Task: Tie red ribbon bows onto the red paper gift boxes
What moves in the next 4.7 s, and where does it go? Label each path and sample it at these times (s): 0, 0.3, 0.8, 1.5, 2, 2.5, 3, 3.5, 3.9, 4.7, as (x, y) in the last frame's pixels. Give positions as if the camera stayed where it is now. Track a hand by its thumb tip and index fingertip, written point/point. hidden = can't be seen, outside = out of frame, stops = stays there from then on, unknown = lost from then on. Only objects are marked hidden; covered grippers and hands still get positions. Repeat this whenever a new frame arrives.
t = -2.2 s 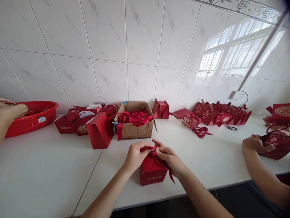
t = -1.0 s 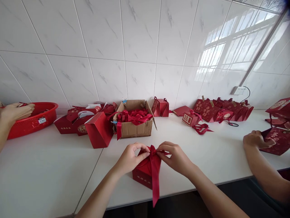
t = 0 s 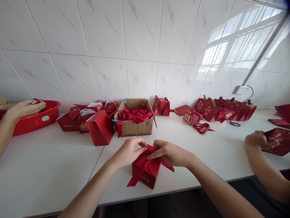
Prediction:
red ribbon bow: (147, 159) (147, 160) (147, 159) (147, 159) (146, 160) (147, 158) (151, 152) (153, 154) (153, 152) (155, 153)
left hand: (146, 147)/(148, 149) (146, 153)/(149, 151) (147, 151)/(149, 156) (144, 153)/(148, 158) (148, 150)/(144, 156) (147, 149)/(141, 154) (152, 148)/(141, 153) (153, 153)/(144, 156) (154, 147)/(146, 155) (158, 155)/(147, 156)
right hand: (158, 154)/(147, 160) (156, 157)/(147, 162) (155, 158)/(147, 162) (156, 157)/(147, 162) (158, 155)/(146, 162) (158, 153)/(147, 160) (157, 147)/(155, 146) (160, 144)/(160, 146) (160, 144)/(157, 144) (161, 142)/(160, 142)

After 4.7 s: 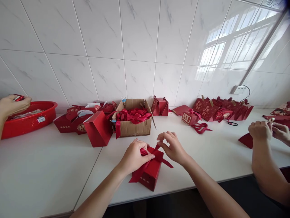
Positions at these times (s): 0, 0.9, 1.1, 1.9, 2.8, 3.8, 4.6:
red gift box with gold emblem: (148, 171) (148, 169) (149, 169) (206, 123) stops
red ribbon bow: (153, 154) (151, 157) (151, 158) (205, 116) stops
plain red paper gift box: (98, 128) (98, 128) (98, 128) (98, 128) (99, 129) (147, 152) (176, 139)
left hand: (157, 156)/(145, 157) (126, 157)/(133, 158) (134, 167)/(139, 163) (138, 173)/(138, 167) (105, 138)/(89, 133) (132, 170)/(136, 151) (125, 138)/(130, 140)
right hand: (160, 142)/(158, 143) (166, 183)/(169, 148) (150, 194)/(166, 152) (183, 160)/(189, 152) (184, 162)/(188, 154) (183, 162)/(188, 154) (172, 148)/(182, 141)

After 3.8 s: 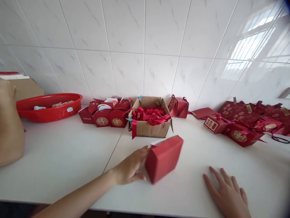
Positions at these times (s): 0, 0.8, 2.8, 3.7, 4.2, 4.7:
plain red paper gift box: (164, 159) (199, 148) (178, 118) stops
cardboard box with blue clips: (150, 119) (149, 116) (147, 117) (147, 116) (148, 114) (148, 113)
bunch of red ribbons: hidden hidden (144, 109) hidden hidden (183, 151)
left hand: (147, 177)/(152, 156) (141, 139)/(145, 141) (138, 149)/(144, 148) (140, 146)/(145, 145) stops
right hand: (206, 177)/(211, 168) (194, 160)/(207, 153) (147, 103)/(150, 103) unknown

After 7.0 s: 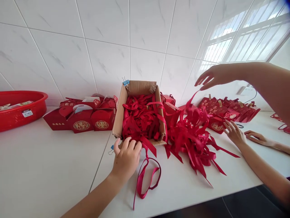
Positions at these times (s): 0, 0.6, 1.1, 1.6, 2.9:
bunch of red ribbons: hidden (136, 114) (136, 113) (154, 78) hidden
left hand: (137, 147)/(140, 147) (133, 150)/(140, 147) (132, 151)/(138, 149) (131, 151)/(138, 150) (129, 152)/(138, 150)

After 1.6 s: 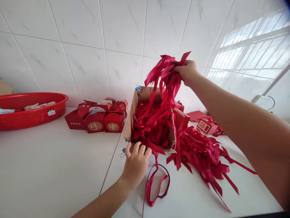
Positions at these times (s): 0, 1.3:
right hand: (173, 70)/(175, 67) (148, 112)/(150, 111)

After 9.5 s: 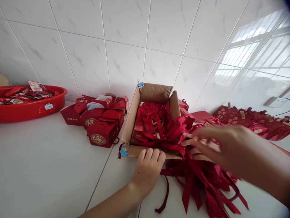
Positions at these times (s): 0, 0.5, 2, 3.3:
bunch of red ribbons: (171, 134) (165, 137) (194, 155) (194, 155)
left hand: (155, 157)/(160, 155) (157, 163)/(163, 157) stops

